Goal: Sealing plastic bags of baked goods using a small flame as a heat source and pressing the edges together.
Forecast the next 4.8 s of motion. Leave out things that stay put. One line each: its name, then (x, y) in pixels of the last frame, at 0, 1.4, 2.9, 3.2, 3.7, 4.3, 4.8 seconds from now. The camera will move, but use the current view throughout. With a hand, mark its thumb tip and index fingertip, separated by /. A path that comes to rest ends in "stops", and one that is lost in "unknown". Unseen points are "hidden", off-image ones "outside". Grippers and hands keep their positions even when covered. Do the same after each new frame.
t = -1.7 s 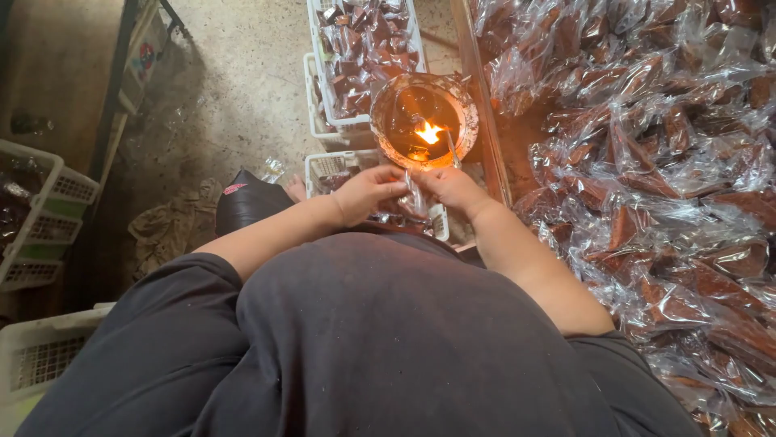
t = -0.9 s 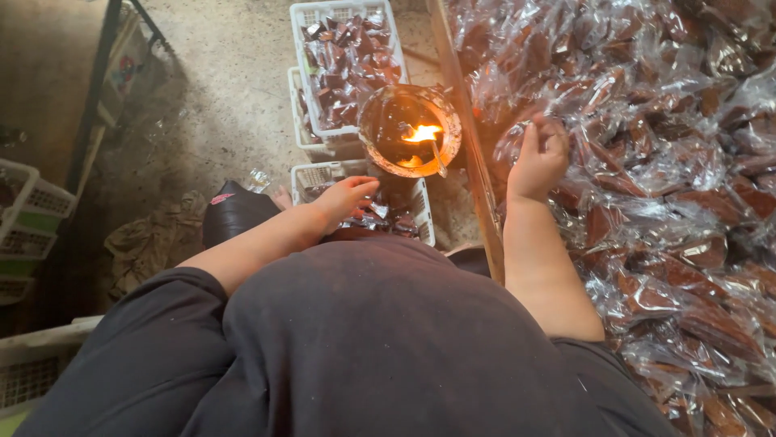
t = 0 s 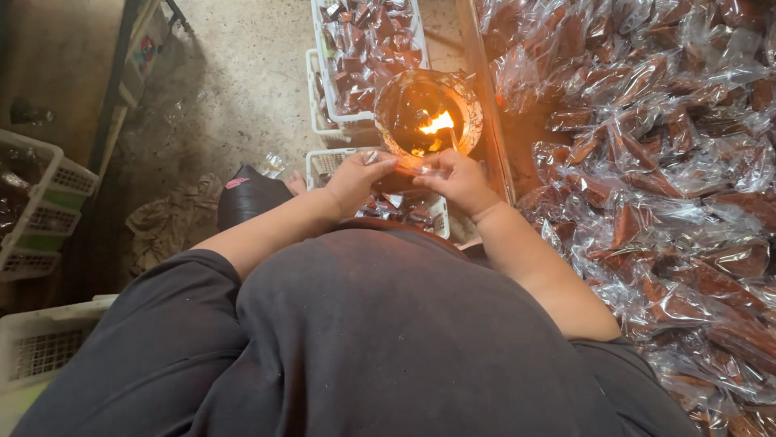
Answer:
brown cake slice in clear plastic bag: (398, 174) (423, 178) hidden hidden hidden hidden hidden
brown cake slice in clear plastic bag: (570, 120) (570, 120) (570, 120) (556, 142) (400, 201) (397, 166) (404, 187)
left hand: (400, 163)/(396, 162) (429, 187)/(430, 182) (385, 180)/(378, 172) (384, 179)/(382, 166) (410, 195)/(411, 175) (394, 173)/(388, 156) (401, 173)/(394, 175)
right hand: (412, 181)/(420, 168) (431, 148)/(433, 156) (532, 162)/(547, 147) (528, 161)/(534, 145) (411, 193)/(430, 145) (444, 160)/(440, 158) (406, 192)/(413, 170)

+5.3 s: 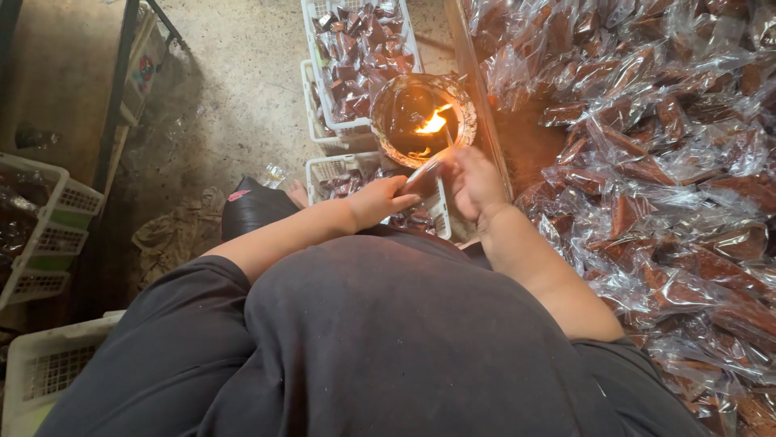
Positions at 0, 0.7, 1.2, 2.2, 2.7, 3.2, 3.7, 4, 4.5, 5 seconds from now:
brown cake slice in clear plastic bag: (583, 182) (583, 182) (583, 182) (604, 148) (604, 123) (398, 170) (406, 175) (409, 177) (406, 186) (406, 185)
left hand: (418, 199)/(403, 198) (428, 174)/(431, 172) (438, 193)/(439, 190) (344, 164)/(327, 161) (356, 173)/(356, 169) (398, 174)/(397, 155) (366, 150)/(408, 156) (402, 183)/(395, 160) (394, 179)/(395, 171) (393, 170)/(388, 160)
right hand: (454, 147)/(457, 154) (476, 134)/(473, 139) (436, 161)/(435, 164) (584, 152)/(623, 131) (584, 120)/(613, 123) (433, 161)/(415, 152) (435, 162)/(439, 174) (433, 169)/(440, 171) (434, 172)/(473, 124) (432, 174)/(429, 175)

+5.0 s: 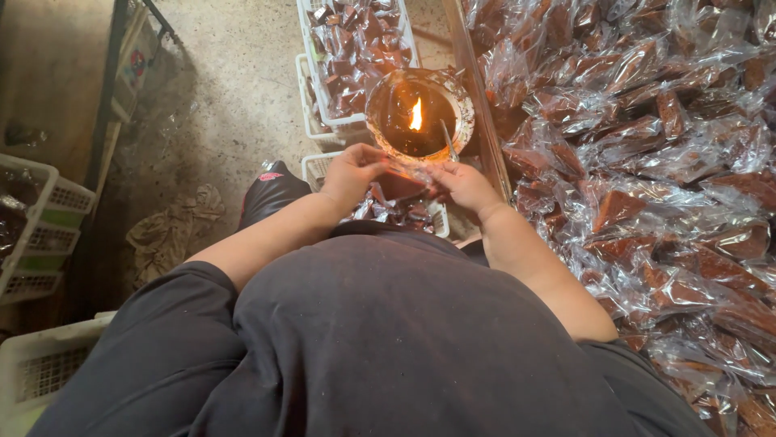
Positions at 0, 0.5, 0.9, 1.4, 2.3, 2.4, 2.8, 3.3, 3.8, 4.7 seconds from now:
brown cake slice in clear plastic bag: (403, 181) (408, 160) (423, 183) (401, 189) (406, 174) (410, 173) (403, 183) (419, 188) (408, 169) hidden
brown cake slice in clear plastic bag: (529, 160) (529, 160) (529, 160) (529, 160) (529, 160) (529, 160) (529, 160) (529, 160) (529, 160) (526, 143)
left hand: (390, 165)/(384, 155) (415, 167)/(407, 179) (424, 191)/(417, 196) (403, 180)/(395, 164) (403, 182)/(397, 157) (406, 185)/(400, 160) (398, 171)/(393, 165) (425, 209)/(415, 190) (416, 171)/(419, 178) (400, 178)/(374, 158)
right hand: (429, 170)/(426, 170) (468, 138)/(467, 139) (428, 160)/(427, 160) (435, 166)/(434, 169) (446, 158)/(449, 157) (433, 169)/(456, 131) (419, 183)/(423, 179) (444, 162)/(441, 170) (453, 150)/(447, 150) (505, 147)/(524, 128)

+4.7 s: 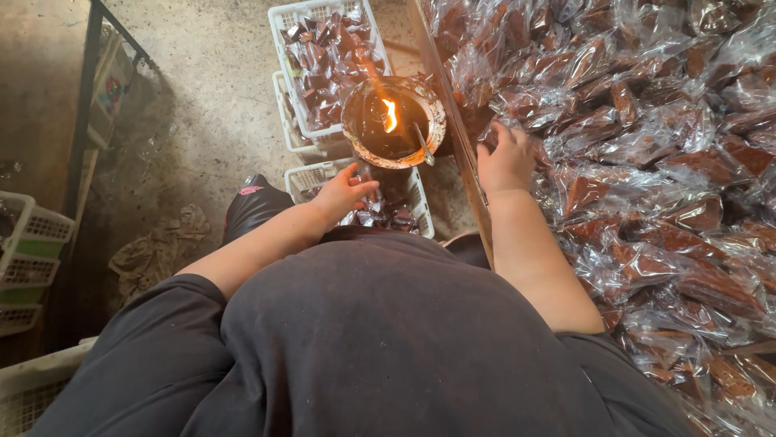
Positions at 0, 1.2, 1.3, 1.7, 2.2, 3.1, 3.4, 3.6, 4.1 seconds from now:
brown cake slice in clear plastic bag: (497, 141) (383, 185) (383, 187) (386, 190) (387, 186) (379, 173) (389, 168) (408, 180) (380, 195)
left hand: (380, 183)/(354, 166) (374, 171)/(371, 176) (381, 172)/(378, 178) (381, 182)/(375, 180) (373, 174)/(369, 160) (383, 172)/(390, 182) (389, 179)/(397, 187) (409, 192)/(413, 185) (388, 182)/(385, 174)
right hand: (478, 147)/(494, 127) (419, 165)/(435, 123) (418, 169)/(421, 129) (411, 169)/(446, 108) (410, 172)/(416, 185) (448, 139)/(438, 137) (435, 150)/(427, 148) (421, 159)/(419, 162) (438, 148)/(441, 141)

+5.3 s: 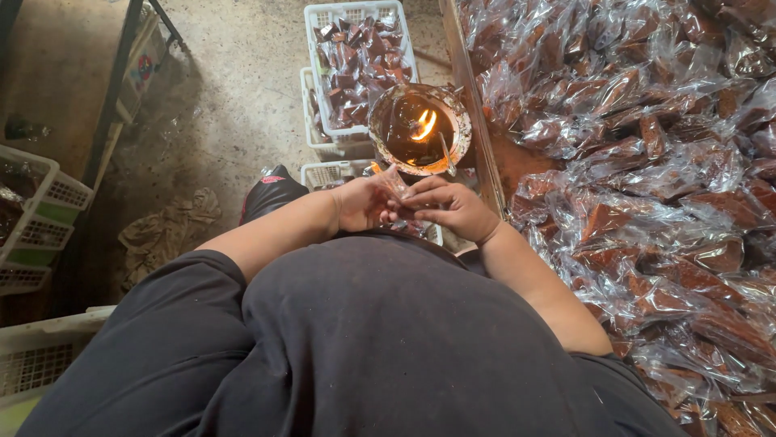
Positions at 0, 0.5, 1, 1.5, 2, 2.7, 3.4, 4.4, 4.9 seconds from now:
brown cake slice in clear plastic bag: (394, 194) (398, 162) (415, 194) (406, 188) (407, 178) (418, 188) (330, 172) hidden hidden
left hand: (394, 164)/(407, 201) (408, 180)/(402, 154) (409, 187)/(404, 178) (396, 172)/(390, 155) (418, 178)/(415, 183) (419, 207)/(419, 180) (326, 158)/(294, 143) (276, 198)/(256, 186) (269, 191)/(259, 186)
right hand: (414, 220)/(407, 204) (464, 159)/(465, 145) (448, 167)/(454, 141) (434, 178)/(435, 192) (476, 152)/(472, 157) (441, 170)/(442, 179) (445, 167)/(439, 182) (507, 242)/(543, 223) (514, 251)/(540, 232)

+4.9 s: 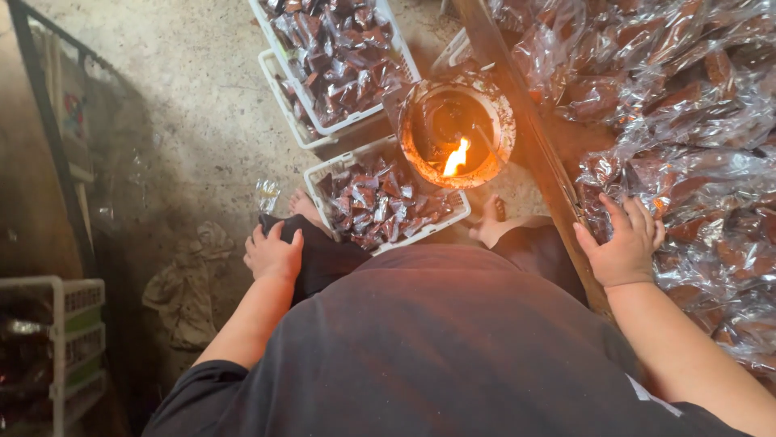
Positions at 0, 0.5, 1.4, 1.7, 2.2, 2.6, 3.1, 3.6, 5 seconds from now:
brown cake slice in clear plastic bag: hidden hidden (733, 198) (724, 190) (458, 255) (452, 249) (448, 234) (455, 247) (469, 203)
left hand: (299, 229)/(282, 224) (302, 228)/(287, 224) (284, 239)/(276, 230) (320, 231)/(311, 215) (451, 222)/(453, 209) (448, 231)/(442, 224) (441, 233)/(421, 199) (440, 224)/(436, 219) (438, 227)/(432, 209)
right hand: (580, 227)/(602, 199) (582, 225)/(605, 199) (713, 187)/outside (721, 178)/(713, 187) (499, 234)/(490, 231) (500, 201)/(490, 189) (484, 222)/(484, 221) (474, 224)/(505, 169) (475, 177)/(473, 184)

